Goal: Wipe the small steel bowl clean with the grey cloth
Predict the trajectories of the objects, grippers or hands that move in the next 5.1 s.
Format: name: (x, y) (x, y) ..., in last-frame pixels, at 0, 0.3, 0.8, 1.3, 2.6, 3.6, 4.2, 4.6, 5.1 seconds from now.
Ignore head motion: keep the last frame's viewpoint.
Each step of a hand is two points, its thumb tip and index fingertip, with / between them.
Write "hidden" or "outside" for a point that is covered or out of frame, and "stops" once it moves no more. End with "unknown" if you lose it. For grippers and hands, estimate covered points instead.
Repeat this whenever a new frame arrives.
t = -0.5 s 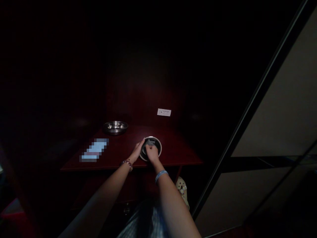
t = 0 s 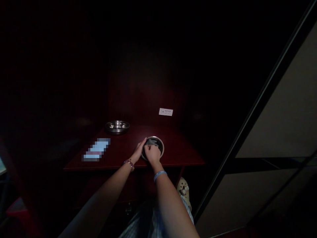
grey cloth: (152, 143) (152, 143) (150, 142) (150, 143) (147, 145) (146, 146) (147, 146) (146, 147) (146, 149)
right hand: (148, 145)/(146, 150) (146, 146)/(147, 150) (144, 148)/(147, 146) (147, 148)/(153, 141) (148, 151)/(148, 141) (148, 152)/(146, 142) (147, 152)/(145, 142) (147, 152)/(145, 144) (147, 152)/(144, 145)

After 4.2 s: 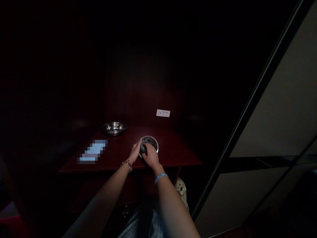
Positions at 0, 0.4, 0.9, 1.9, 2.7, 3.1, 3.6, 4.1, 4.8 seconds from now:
right hand: (144, 153)/(142, 143) (144, 153)/(142, 145) (144, 153)/(141, 146) (141, 153)/(141, 148) (141, 152)/(142, 149) (142, 151)/(143, 150) (143, 151)/(145, 150) (143, 152)/(144, 147) (147, 150)/(148, 145)

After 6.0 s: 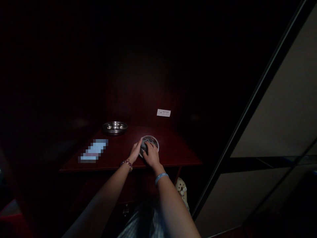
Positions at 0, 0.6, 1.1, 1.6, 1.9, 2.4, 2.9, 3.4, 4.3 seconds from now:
grey cloth: (145, 146) (144, 148) (143, 150) (143, 151) (143, 151) (145, 150) (145, 152) (145, 154) (143, 151)
right hand: (145, 151)/(145, 142) (144, 152)/(143, 143) (143, 152)/(141, 146) (144, 150)/(142, 147) (146, 148)/(143, 146) (150, 145)/(146, 143) (153, 144)/(150, 140) (147, 149)/(146, 150) (140, 153)/(141, 148)

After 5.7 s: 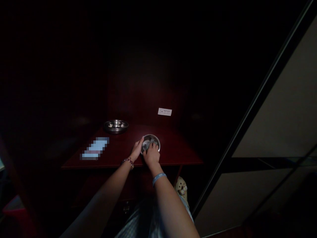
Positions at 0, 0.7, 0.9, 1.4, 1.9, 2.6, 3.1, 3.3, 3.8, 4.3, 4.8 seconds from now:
right hand: (146, 150)/(151, 143) (145, 150)/(148, 140) (144, 150)/(146, 140) (143, 150)/(145, 141) (143, 149)/(144, 141) (142, 150)/(145, 142) (143, 150)/(145, 142) (144, 150)/(147, 141) (145, 150)/(148, 141) (145, 150)/(147, 141) (143, 150)/(145, 141)

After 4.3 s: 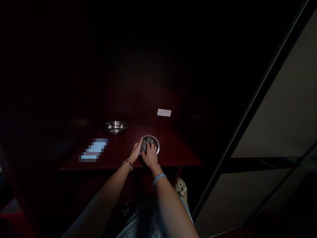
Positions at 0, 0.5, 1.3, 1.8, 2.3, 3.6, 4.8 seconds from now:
grey cloth: (146, 144) (145, 145) (145, 144) (144, 144) (146, 150) (145, 147) (145, 151)
right hand: (144, 151)/(147, 142) (142, 151)/(144, 142) (142, 148)/(144, 140) (143, 148)/(143, 141) (144, 148)/(143, 148) (144, 150)/(142, 144) (145, 152)/(142, 147)

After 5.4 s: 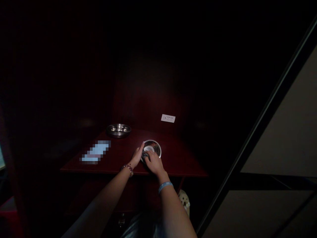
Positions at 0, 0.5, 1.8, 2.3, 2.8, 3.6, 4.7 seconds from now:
grey cloth: (146, 155) (145, 156) (144, 155) (147, 154) (153, 147) (148, 150) (154, 153)
right hand: (147, 155)/(144, 152) (144, 158)/(141, 151) (142, 157)/(142, 153) (147, 155)/(144, 155) (154, 150)/(153, 144) (147, 157)/(147, 148) (153, 155)/(151, 152)

